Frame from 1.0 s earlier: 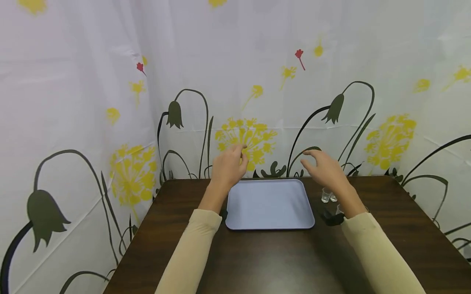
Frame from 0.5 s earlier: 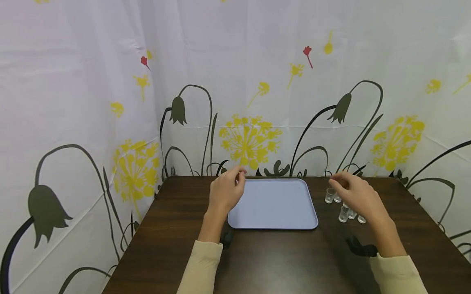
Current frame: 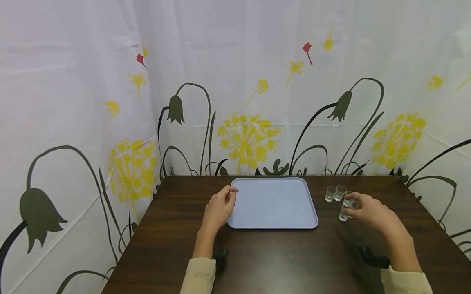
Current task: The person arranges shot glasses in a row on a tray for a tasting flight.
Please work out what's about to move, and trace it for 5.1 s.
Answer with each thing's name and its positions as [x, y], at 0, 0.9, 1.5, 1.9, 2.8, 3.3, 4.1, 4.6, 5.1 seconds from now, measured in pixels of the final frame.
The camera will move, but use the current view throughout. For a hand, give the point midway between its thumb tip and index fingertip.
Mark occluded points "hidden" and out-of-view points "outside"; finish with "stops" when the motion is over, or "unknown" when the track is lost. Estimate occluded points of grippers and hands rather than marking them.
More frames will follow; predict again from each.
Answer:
clear shot glass: [344, 213] [345, 212] [338, 208] [314, 199] [273, 190] [258, 194] [246, 197] stops
left hand: [228, 191] [219, 198] [221, 204] [221, 208] stops
right hand: [333, 203] [333, 208] [330, 200] [305, 194] [262, 186] [247, 190] [236, 193] [234, 192] [239, 193]

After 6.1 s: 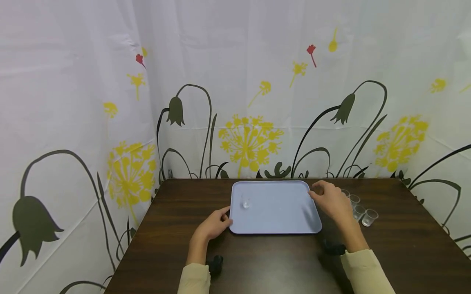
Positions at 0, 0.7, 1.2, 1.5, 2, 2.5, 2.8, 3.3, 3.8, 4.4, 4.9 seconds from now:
clear shot glass: [332, 197] [332, 197] [333, 198] [333, 198] [333, 197] [330, 194] [321, 193] [304, 194] [285, 196] [268, 197] [259, 200]
right hand: [300, 189] [324, 191] [324, 193] [324, 194] [324, 193] [320, 191] [313, 188] [296, 188] [275, 189] [258, 192] [249, 196]

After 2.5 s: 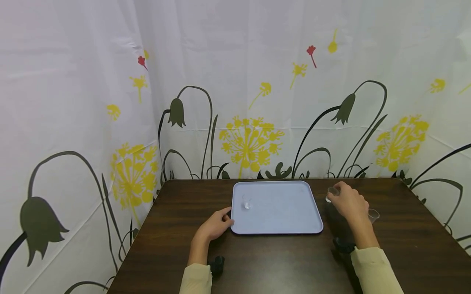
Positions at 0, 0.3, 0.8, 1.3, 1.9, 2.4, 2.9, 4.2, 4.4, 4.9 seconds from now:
clear shot glass: [331, 194] [322, 193] [305, 194] [286, 196] [269, 198] [261, 200] [257, 203] stops
right hand: [321, 191] [314, 188] [297, 188] [277, 189] [259, 193] [250, 197] [247, 198] [262, 196] [278, 191] [307, 188]

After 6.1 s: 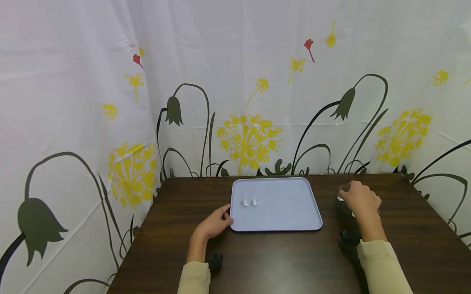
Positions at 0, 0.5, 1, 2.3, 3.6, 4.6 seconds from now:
clear shot glass: [343, 193] [340, 191] [335, 190] [311, 184] [277, 193] [267, 198]
right hand: [334, 190] [330, 189] [325, 188] [301, 181] [268, 192] [257, 194]

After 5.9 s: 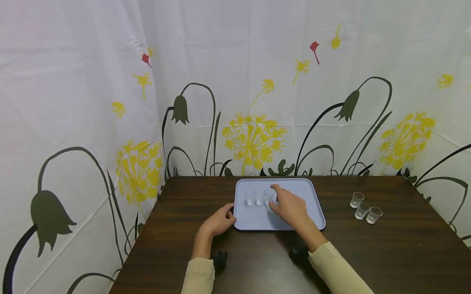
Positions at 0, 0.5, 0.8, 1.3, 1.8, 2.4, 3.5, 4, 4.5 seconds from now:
clear shot glass: [356, 200] [356, 200] [356, 200] [356, 200] [356, 200] [356, 200] [351, 194] [333, 192] [316, 191]
right hand: [262, 195] [300, 193] [321, 189] [348, 192] [350, 193] [349, 195] [340, 191] [321, 189] [304, 188]

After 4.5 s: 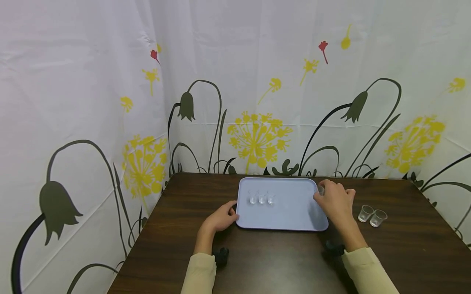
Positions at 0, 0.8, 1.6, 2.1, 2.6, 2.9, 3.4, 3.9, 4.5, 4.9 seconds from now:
clear shot glass: [320, 192] [290, 197] [282, 198] stops
right hand: [308, 188] [279, 192] [273, 193] [272, 193] [274, 193] [280, 194] [320, 193] [361, 201] [360, 208] [359, 207]

